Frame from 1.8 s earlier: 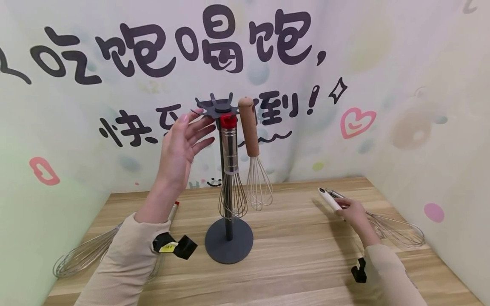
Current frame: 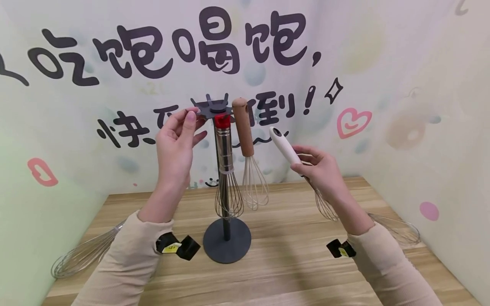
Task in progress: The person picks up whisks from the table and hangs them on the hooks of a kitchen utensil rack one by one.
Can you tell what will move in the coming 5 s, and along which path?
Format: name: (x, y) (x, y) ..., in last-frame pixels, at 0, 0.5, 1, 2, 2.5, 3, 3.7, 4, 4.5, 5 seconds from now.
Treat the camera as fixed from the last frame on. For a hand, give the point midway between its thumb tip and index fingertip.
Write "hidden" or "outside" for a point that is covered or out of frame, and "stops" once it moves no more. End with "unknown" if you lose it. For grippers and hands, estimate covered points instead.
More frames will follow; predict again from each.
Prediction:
white-handled whisk: (299, 167) (294, 164) (290, 162) (285, 153) (281, 148) (281, 146) (275, 146) (275, 146) (273, 149) (271, 153)
left hand: (196, 112) (195, 110) (192, 110) (183, 105) (191, 109) stops
right hand: (291, 157) (286, 153) (282, 152) (276, 143) (273, 137) (274, 135) (268, 136) (268, 137) (266, 139) (264, 142)

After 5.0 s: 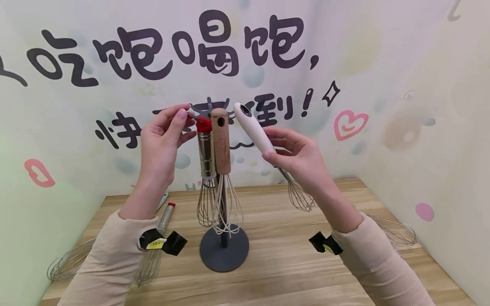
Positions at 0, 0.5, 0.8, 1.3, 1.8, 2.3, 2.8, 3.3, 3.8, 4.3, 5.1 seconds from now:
white-handled whisk: (270, 154) (263, 156) (260, 157) (252, 159) (248, 162) (248, 164) (244, 171) stops
right hand: (263, 144) (257, 146) (255, 148) (249, 151) (245, 152) (246, 154) (254, 151) (275, 147) (309, 151) (323, 168) (341, 200)

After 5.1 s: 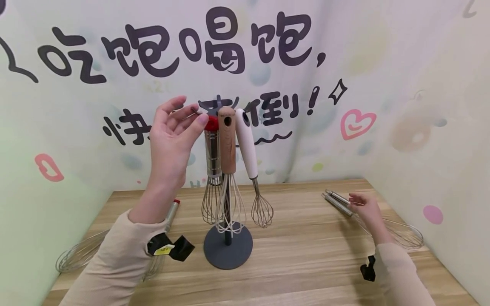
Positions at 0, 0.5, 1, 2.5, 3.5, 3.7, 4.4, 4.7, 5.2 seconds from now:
small steel whisk: (348, 212) (348, 212) (346, 214) (347, 214) (326, 177) (319, 171) (301, 164) (293, 162) (285, 159)
left hand: (195, 107) (194, 107) (191, 106) (189, 106) (191, 104) (189, 104) (181, 102) (179, 102) (177, 103)
right hand: (347, 200) (350, 207) (348, 210) (344, 211) (321, 173) (313, 168) (296, 164) (289, 161) (279, 158)

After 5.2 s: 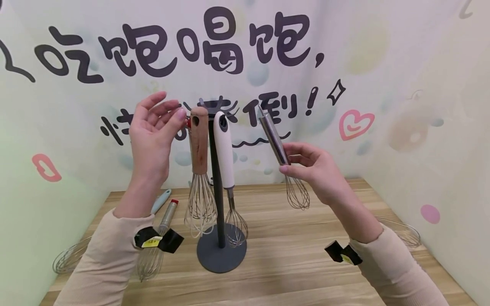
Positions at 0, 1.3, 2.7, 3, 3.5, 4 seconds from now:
small steel whisk: (283, 160) (258, 159) (232, 161) stops
left hand: (175, 103) (174, 105) (174, 107) (182, 111) (196, 120) (191, 118)
right hand: (277, 159) (258, 162) (243, 165) (244, 166) (249, 165) (253, 164)

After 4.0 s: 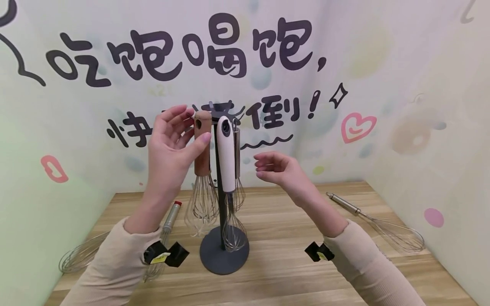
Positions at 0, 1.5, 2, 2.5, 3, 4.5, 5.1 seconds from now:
wooden-handled whisk: (202, 173) (195, 169) (191, 167) stops
left hand: (196, 122) (191, 119) (189, 118) stops
right hand: (256, 166) (287, 161) (315, 167) (337, 179) (350, 191) (358, 208) (355, 211)

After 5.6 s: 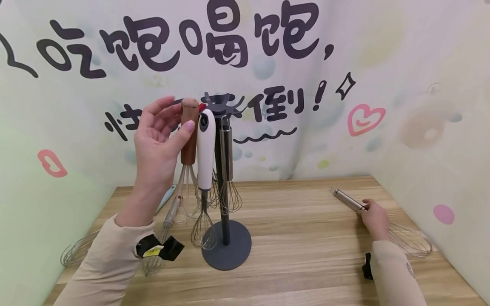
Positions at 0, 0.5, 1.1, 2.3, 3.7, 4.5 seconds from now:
large steel whisk: (375, 218) (372, 207) (344, 183) (298, 173) (283, 165) (276, 167)
right hand: (361, 207) (357, 197) (333, 170) (289, 162) (275, 158) (269, 160)

